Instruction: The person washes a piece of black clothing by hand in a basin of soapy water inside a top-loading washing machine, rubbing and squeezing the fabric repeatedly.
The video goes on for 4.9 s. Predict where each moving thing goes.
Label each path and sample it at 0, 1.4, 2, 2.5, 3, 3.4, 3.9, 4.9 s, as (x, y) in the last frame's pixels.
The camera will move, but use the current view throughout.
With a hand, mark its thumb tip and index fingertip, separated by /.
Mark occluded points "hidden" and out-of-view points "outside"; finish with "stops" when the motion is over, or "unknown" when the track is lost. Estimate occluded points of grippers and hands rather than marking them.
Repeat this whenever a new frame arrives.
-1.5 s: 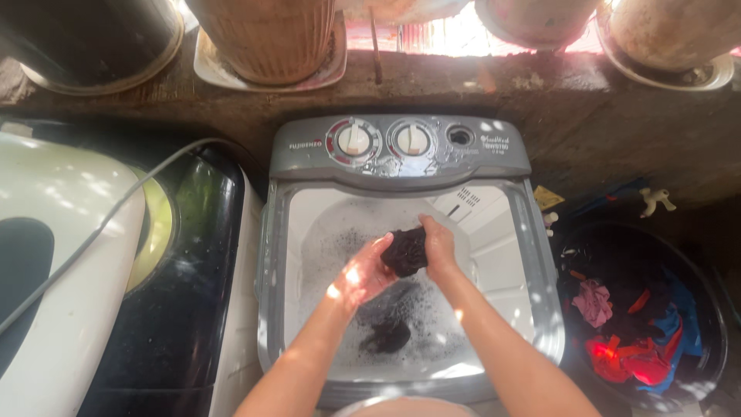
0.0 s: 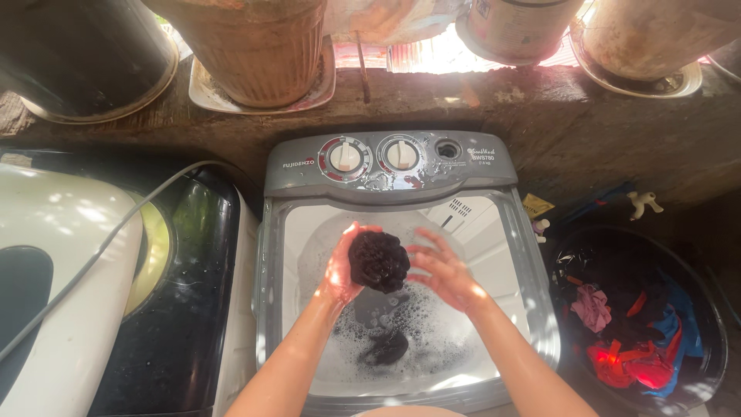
small black cloth: (379, 261) (384, 262) (365, 254) (382, 256) (388, 252) (401, 246) (392, 245) (387, 258)
left hand: (352, 225)/(378, 230) (371, 250)/(375, 238) (355, 248)/(360, 237) (372, 249)/(380, 233) (381, 250)/(379, 218) (404, 256)/(402, 230) (394, 250)/(399, 237) (356, 251)/(362, 247)
right hand: (418, 259)/(417, 234) (401, 246)/(402, 241) (537, 215)/(548, 208) (408, 233)/(404, 231) (403, 264)/(403, 227) (414, 249)/(410, 226) (405, 249)/(403, 236) (403, 260)/(391, 232)

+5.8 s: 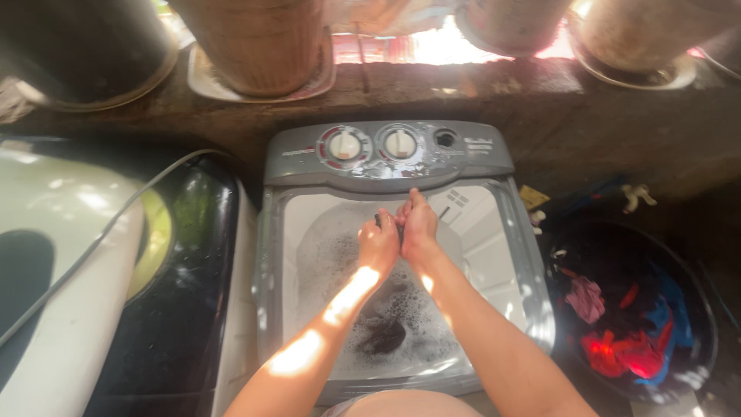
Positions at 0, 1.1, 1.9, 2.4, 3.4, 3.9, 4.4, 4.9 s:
large black garment: (383, 337) hidden (424, 271) (441, 254) (408, 255) (404, 253) (367, 281) (366, 286)
left hand: (388, 211)/(396, 225) (418, 282)/(403, 287) (438, 244)/(446, 226) (377, 214)/(373, 232) (417, 267)/(389, 217) (377, 254)/(368, 234) (345, 226)/(350, 229) (347, 240)/(362, 244)
right hand: (416, 191)/(411, 210) (475, 245)/(475, 229) (427, 287)/(418, 270) (499, 219)/(488, 230) (391, 219)/(409, 187) (438, 217)/(447, 195) (409, 308)/(401, 298) (383, 281)/(375, 271)

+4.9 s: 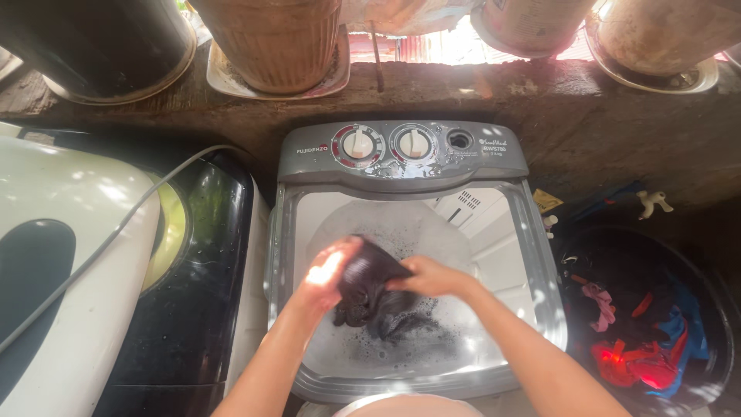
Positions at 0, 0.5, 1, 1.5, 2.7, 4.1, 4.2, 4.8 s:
large black garment: (373, 285) (392, 289) (394, 290) (376, 305) (409, 299) (404, 296) (404, 310) (376, 298)
left hand: (356, 239)/(371, 243) (379, 256)/(396, 260) (389, 259)/(399, 263) (384, 271)/(387, 273) (412, 274)/(413, 271) (361, 256)/(380, 266) (385, 274)/(399, 280) (397, 259)/(403, 264)
right hand: (389, 282)/(382, 271) (372, 227)/(377, 241) (386, 226)/(390, 240) (351, 253)/(360, 246) (399, 246)/(405, 259) (448, 235)/(436, 235) (398, 230)/(393, 234) (400, 346)/(381, 305)

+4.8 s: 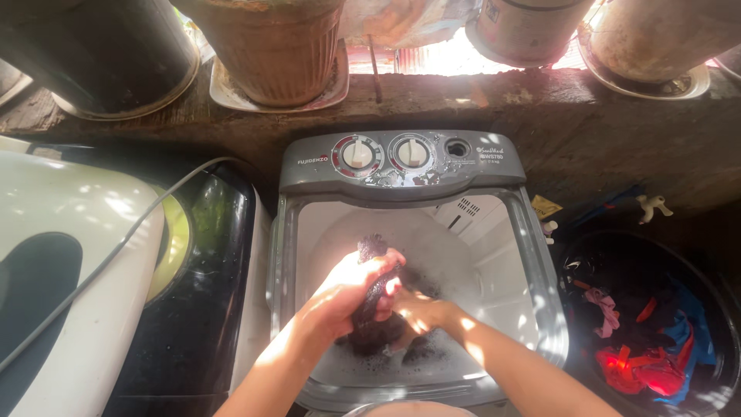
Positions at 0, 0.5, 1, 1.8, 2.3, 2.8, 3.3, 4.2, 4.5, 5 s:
large black garment: (373, 301) (384, 306) (395, 278) (383, 301) (370, 301) (386, 317) (372, 316) (419, 270) (392, 284) (380, 285)
left hand: (391, 261)/(398, 266) (383, 301)/(367, 265) (366, 259)/(386, 256) (386, 263)/(398, 268) (338, 266)/(346, 274) (384, 284)/(391, 291) (358, 263)/(374, 272) (389, 294)/(390, 282) (367, 266)/(384, 263) (374, 273)/(385, 271)
right hand: (399, 350)/(379, 309) (435, 302)/(439, 285) (440, 232)/(428, 219) (368, 263)/(375, 257) (422, 297)/(411, 274) (369, 252)/(374, 258) (367, 284)/(375, 246) (469, 240)/(447, 242) (419, 296)/(404, 256) (367, 273)/(379, 273)

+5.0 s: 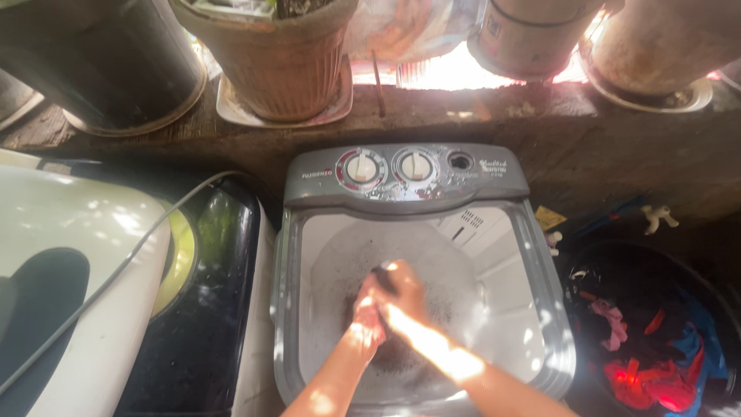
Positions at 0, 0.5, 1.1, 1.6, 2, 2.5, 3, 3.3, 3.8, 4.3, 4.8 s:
large black garment: (383, 292) (384, 308) (369, 294) (366, 308) (378, 291) (392, 253) (448, 245) (427, 299) (380, 322) (365, 302) (397, 315)
left hand: (377, 280)/(388, 277) (371, 276)/(386, 286) (370, 278)/(381, 283) (372, 289)/(384, 293) (381, 277)/(390, 276) (399, 290)/(402, 277) (384, 316)/(388, 301) (397, 314)/(390, 300) (402, 289)/(400, 280) (388, 258)/(399, 264) (391, 269)/(401, 286)
right hand: (370, 279)/(382, 280) (402, 271)/(411, 274) (361, 309)/(359, 286) (349, 313)/(359, 307) (370, 324)/(390, 259) (391, 237)/(392, 223) (465, 205)/(484, 179) (455, 258)/(498, 237) (406, 337)/(388, 309) (354, 298)/(359, 271) (381, 289)/(391, 278)

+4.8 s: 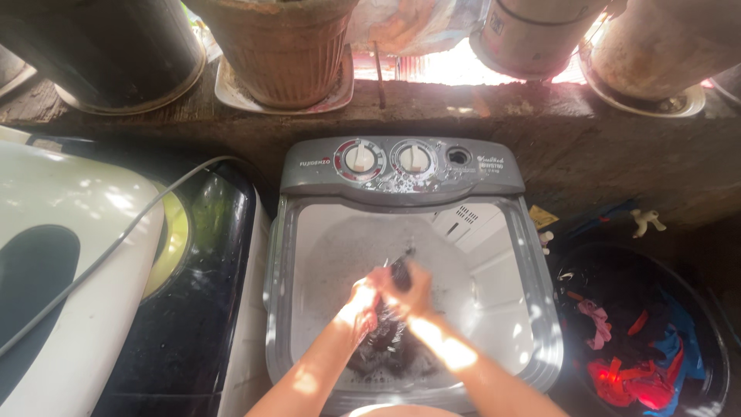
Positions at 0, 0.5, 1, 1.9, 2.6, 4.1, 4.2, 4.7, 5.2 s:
large black garment: (391, 310) (383, 310) (419, 249) (391, 310) (371, 305) (373, 301) (373, 303) (379, 296) (506, 305)
left hand: (386, 265)/(396, 282) (395, 288)/(393, 272) (360, 272)/(372, 254) (383, 285)/(391, 292) (340, 252)/(356, 252) (329, 254)/(362, 258) (329, 257)/(362, 259) (373, 293)/(397, 301) (522, 273)/(549, 290)
right hand: (377, 284)/(386, 273) (373, 281)/(378, 266) (494, 194)/(469, 163) (394, 272)/(410, 255) (424, 288)/(410, 273) (405, 295)/(400, 289) (397, 299)/(392, 294) (364, 317)/(375, 306) (501, 328)/(512, 317)

